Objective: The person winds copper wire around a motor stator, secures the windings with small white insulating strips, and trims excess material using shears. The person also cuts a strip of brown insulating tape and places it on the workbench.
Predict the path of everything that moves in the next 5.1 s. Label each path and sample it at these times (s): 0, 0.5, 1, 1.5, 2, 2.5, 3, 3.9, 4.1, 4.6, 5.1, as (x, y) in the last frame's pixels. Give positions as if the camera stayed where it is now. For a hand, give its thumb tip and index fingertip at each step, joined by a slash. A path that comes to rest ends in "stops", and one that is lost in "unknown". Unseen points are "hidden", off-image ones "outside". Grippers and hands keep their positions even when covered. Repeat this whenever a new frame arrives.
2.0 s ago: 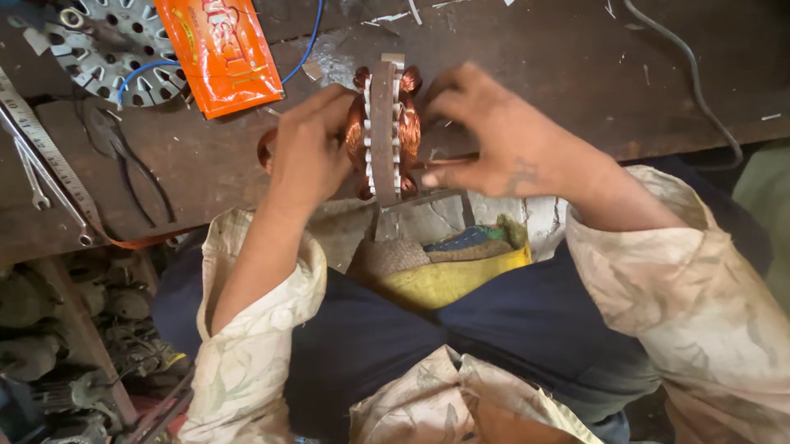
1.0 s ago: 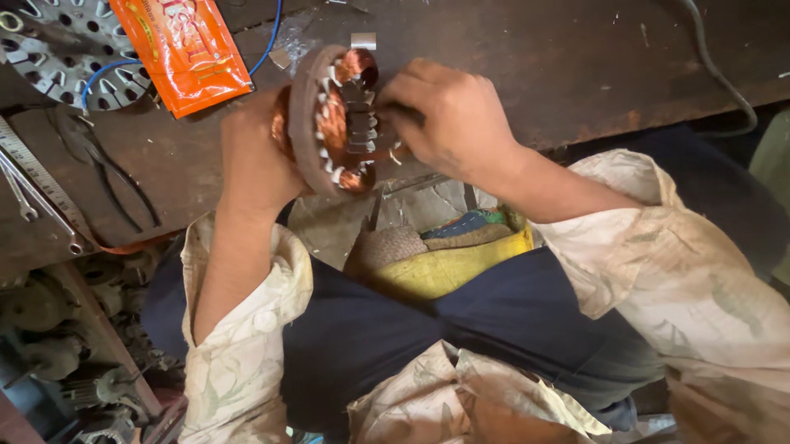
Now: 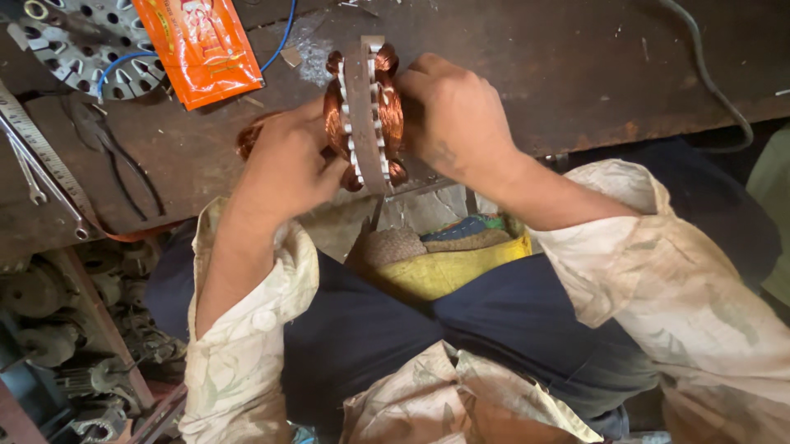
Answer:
motor stator with copper windings: (363, 120) (349, 120) (352, 127) (348, 137) (351, 141) (352, 127) (353, 120) (383, 117) stops
large metal shears: hidden hidden hidden hidden hidden hidden hidden outside outside (667, 131) (647, 124)
left hand: (345, 162)/(354, 131) (338, 153)/(349, 123) (339, 166)/(348, 138) (334, 180)/(342, 132) (317, 177)/(325, 154) (302, 172)/(291, 158) (276, 168)/(263, 145) outside outside outside outside
right hand: (401, 112)/(398, 84) (412, 159)/(405, 130) (409, 149)/(399, 136) (408, 157)/(407, 144) (404, 165)/(399, 145) (402, 157)/(400, 139) (396, 155)/(387, 137) outside outside (650, 252)/(644, 149) (610, 230)/(606, 149)

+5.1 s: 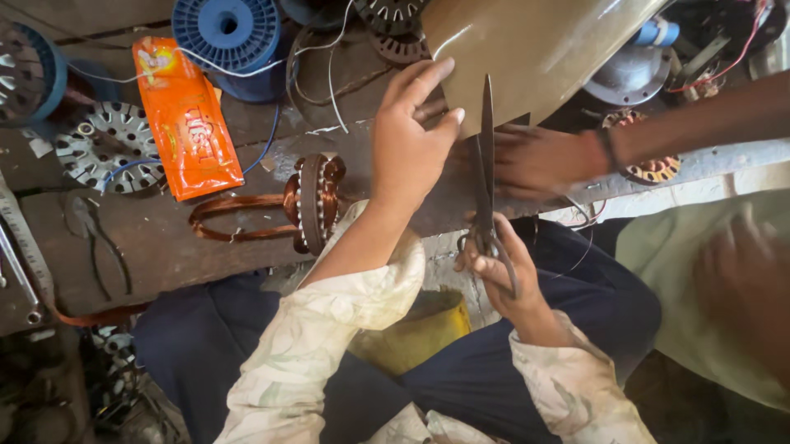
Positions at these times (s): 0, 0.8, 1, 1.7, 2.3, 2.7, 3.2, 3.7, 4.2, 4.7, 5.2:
large metal shears: (485, 197) (489, 196) (480, 199) (477, 203) (477, 191) (474, 182) (489, 176) (493, 170) (491, 150) (606, 112) (551, 153)
glossy brown insulating sheet: (537, 55) (518, 72) (505, 74) (505, 95) (516, 97) (506, 90) (517, 83) (528, 80) (529, 75) (570, 60) (525, 64)
brown insulating strip: hidden hidden hidden hidden hidden hidden (465, 146) (465, 140) (461, 137) (462, 140) (467, 123)
left hand: (458, 115)/(448, 60) (460, 142)/(446, 80) (444, 129)/(428, 65) (438, 146)/(431, 85) (445, 165)/(436, 105) (448, 178)/(438, 121) (458, 127)/(435, 78) (472, 141)/(445, 74) (468, 148)/(444, 80) (471, 138)/(439, 60) (467, 111)/(407, 76)
right hand: (481, 266)/(471, 219) (481, 262)/(473, 223) (472, 270)/(466, 227) (467, 271)/(462, 228) (463, 259)/(464, 215) (461, 246)/(462, 202) (471, 240)/(469, 204) (473, 235)/(473, 207) (491, 231)/(486, 184) (686, 166)/(697, 127) (660, 116)/(661, 75)

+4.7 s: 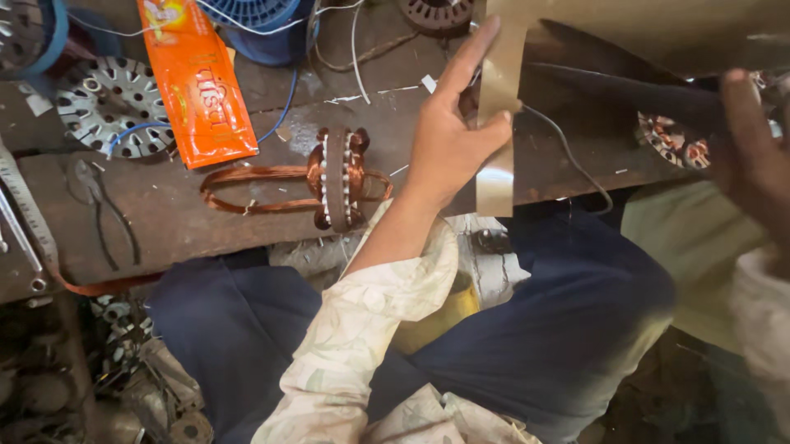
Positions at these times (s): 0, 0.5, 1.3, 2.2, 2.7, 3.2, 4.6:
large metal shears: (654, 96) (590, 138) (470, 216) (463, 203) (471, 203) (486, 171) (449, 212)
glossy brown insulating sheet: (642, 31) (584, 33) (548, 88) (507, 152) hidden hidden hidden
brown insulating strip: (499, 117) (504, 98) (383, 87) (359, 101) (380, 103) (422, 141) (439, 128)
left hand: (508, 116)/(483, 21) (506, 84)/(440, 39) (420, 165)/(350, 42) (402, 170)/(315, 55) (420, 210)/(356, 100) (440, 237)/(406, 130) (390, 161)/(384, 126)
right hand: (736, 163)/(759, 120) (724, 104)/(739, 57) (454, 294)/(450, 240) (446, 279)/(446, 235) (443, 276)/(444, 230) (443, 268)/(443, 216) (431, 285)/(430, 232)

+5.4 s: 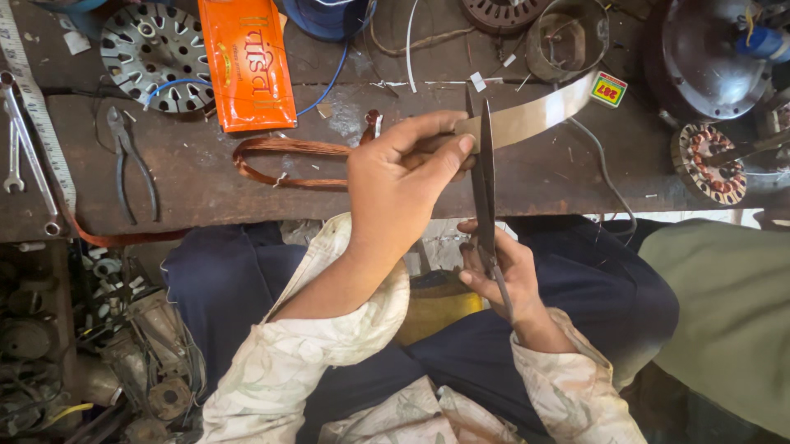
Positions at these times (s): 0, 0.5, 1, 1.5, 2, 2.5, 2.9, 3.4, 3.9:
large metal shears: (485, 207) (479, 222) (471, 224) (485, 210) (487, 216) (488, 226) (653, 249) (539, 240) (494, 225)
brown insulating strip: (528, 118) (548, 145) (496, 70) (547, 141) (539, 144) (563, 168) (551, 104) (588, 71) (541, 150)
left hand: (465, 144)/(461, 118) (464, 161)/(449, 158) (405, 130)/(366, 81) (464, 165)/(457, 145) (473, 172)/(463, 159) (469, 152)/(453, 141) (539, 125)/(526, 100) (528, 99)/(513, 73) (485, 166)/(483, 146)
right hand: (459, 277)/(462, 228) (458, 283)/(458, 240) (450, 291)/(452, 239) (455, 278)/(460, 225) (462, 280)/(463, 232) (464, 293)/(468, 249) (547, 311)/(570, 253) (493, 309)/(503, 254) (464, 295)/(468, 244)

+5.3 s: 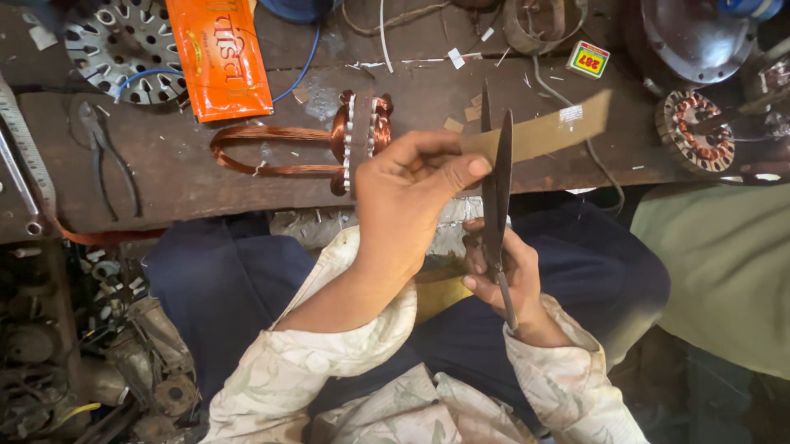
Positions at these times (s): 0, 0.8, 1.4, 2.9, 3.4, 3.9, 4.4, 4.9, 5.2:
large metal shears: (496, 212) (491, 215) (497, 216) (560, 211) (487, 201) (482, 206) (465, 232) (496, 195) (492, 201)
brown insulating strip: (541, 134) (535, 140) (540, 145) (544, 42) (519, 126) (506, 135) (418, 71) (512, 129) (511, 136)
left hand: (474, 163)/(464, 141) (474, 164)/(469, 149) (475, 168)/(469, 154) (486, 67)/(469, 39) (471, 144)/(469, 115) (463, 155)/(454, 130) (384, 122)/(369, 103) (469, 155)/(463, 132) (474, 154)/(470, 135)
right hand: (464, 282)/(469, 226) (465, 279)/(468, 228) (466, 293)/(467, 232) (509, 286)/(516, 226) (458, 278)/(459, 222) (455, 276)/(458, 226) (451, 304)/(449, 246) (467, 271)/(471, 210) (464, 271)/(470, 214)

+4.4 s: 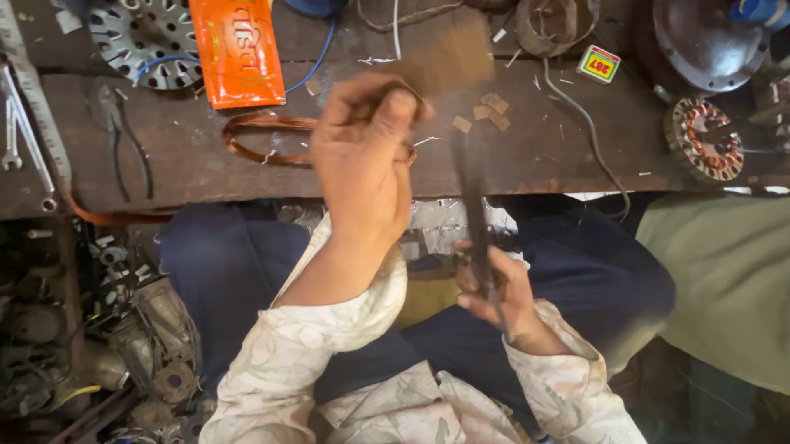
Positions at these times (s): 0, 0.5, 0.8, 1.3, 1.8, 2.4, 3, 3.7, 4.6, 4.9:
large metal shears: (476, 228) (509, 193) (504, 199) (492, 207) (658, 212) (522, 197) (506, 206) (510, 222) (521, 211) (656, 164)
brown insulating strip: (444, 62) (531, 124) (530, 131) (522, 173) (519, 79) (552, 117) (545, 132) (513, 129) (532, 142) (526, 110)
left hand: (408, 110)/(394, 91) (487, 148)/(482, 126) (492, 147)/(488, 130) (481, 154)/(472, 146) (536, 101)/(528, 64) (522, 120)/(519, 97) (520, 140)/(510, 119) (502, 141)/(486, 114) (527, 152)/(523, 137) (516, 119)/(507, 93)
right hand: (459, 299)/(459, 242) (477, 266)/(483, 207) (474, 267)/(482, 211) (473, 272)/(474, 229) (567, 286)/(585, 219) (484, 273)/(490, 219) (475, 270)/(483, 223) (475, 288)/(483, 232) (482, 268)/(494, 223) (564, 231)/(600, 190)

